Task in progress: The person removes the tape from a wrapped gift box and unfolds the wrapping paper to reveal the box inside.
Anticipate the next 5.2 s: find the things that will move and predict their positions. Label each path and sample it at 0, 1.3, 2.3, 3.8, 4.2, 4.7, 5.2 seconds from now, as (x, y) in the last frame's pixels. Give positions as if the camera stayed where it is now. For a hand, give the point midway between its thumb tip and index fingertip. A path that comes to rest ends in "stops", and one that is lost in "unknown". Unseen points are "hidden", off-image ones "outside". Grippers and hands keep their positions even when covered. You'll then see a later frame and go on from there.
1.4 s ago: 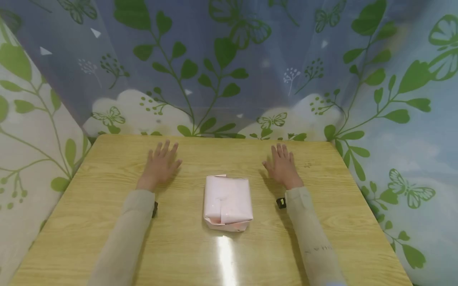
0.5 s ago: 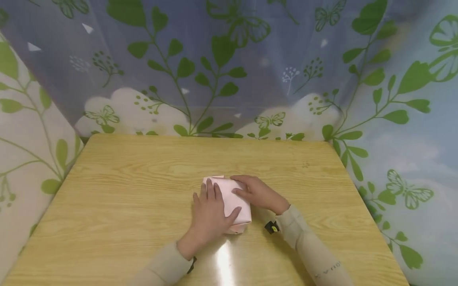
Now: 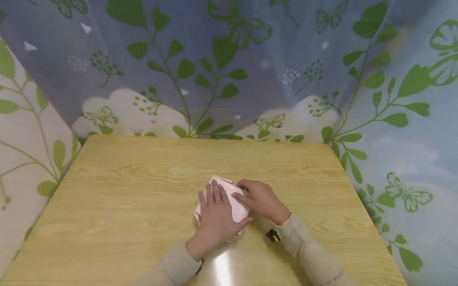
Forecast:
right hand: (234, 190) (242, 194) (245, 194) (253, 194) (254, 194) (255, 197) (244, 180)

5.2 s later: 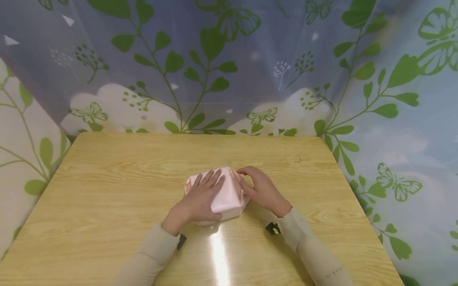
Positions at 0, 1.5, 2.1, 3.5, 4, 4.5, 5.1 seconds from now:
gift box wrapped in pink paper: (215, 195) (214, 196) (214, 194) (213, 202) (213, 202) (213, 202) (211, 206)
right hand: (237, 175) (227, 177) (231, 182) (230, 195) (228, 195) (229, 193) (226, 198)

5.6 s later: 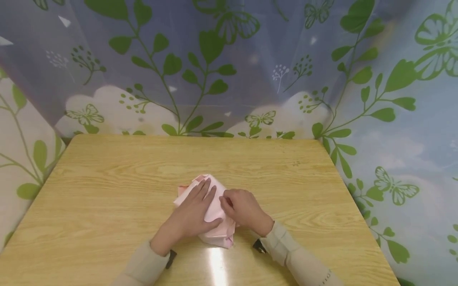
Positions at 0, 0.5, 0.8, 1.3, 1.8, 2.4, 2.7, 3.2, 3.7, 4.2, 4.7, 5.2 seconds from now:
left hand: (219, 199) (219, 199) (218, 199) (218, 198) (219, 199) (219, 199) (219, 199) (218, 199) (214, 196) (214, 186) stops

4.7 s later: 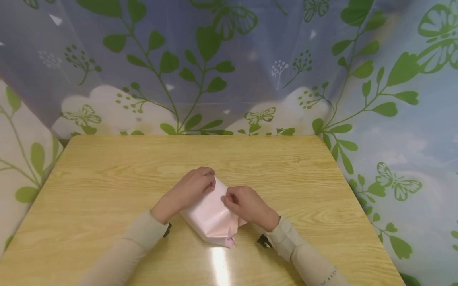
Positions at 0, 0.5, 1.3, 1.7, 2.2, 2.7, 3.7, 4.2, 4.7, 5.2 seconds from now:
gift box wrapped in pink paper: (210, 209) (214, 208) (217, 206) (217, 207) (214, 209) (209, 207) (200, 209) stops
left hand: (215, 185) (213, 184) (212, 186) (212, 189) (222, 214) (208, 207) (218, 208) (212, 202) stops
right hand: (228, 199) (226, 202) (229, 196) (229, 197) (229, 205) (226, 200) (218, 194) (210, 191) stops

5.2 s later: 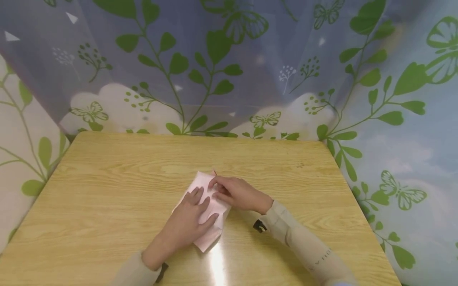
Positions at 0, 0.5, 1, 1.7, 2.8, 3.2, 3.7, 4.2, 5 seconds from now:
gift box wrapped in pink paper: (203, 210) (203, 210) (204, 209) (203, 209) (203, 209) (205, 209) (205, 211) (206, 216) (202, 221)
right hand: (213, 190) (213, 192) (218, 191) (215, 193) (226, 195) (230, 180) (226, 181) (229, 187) (229, 203)

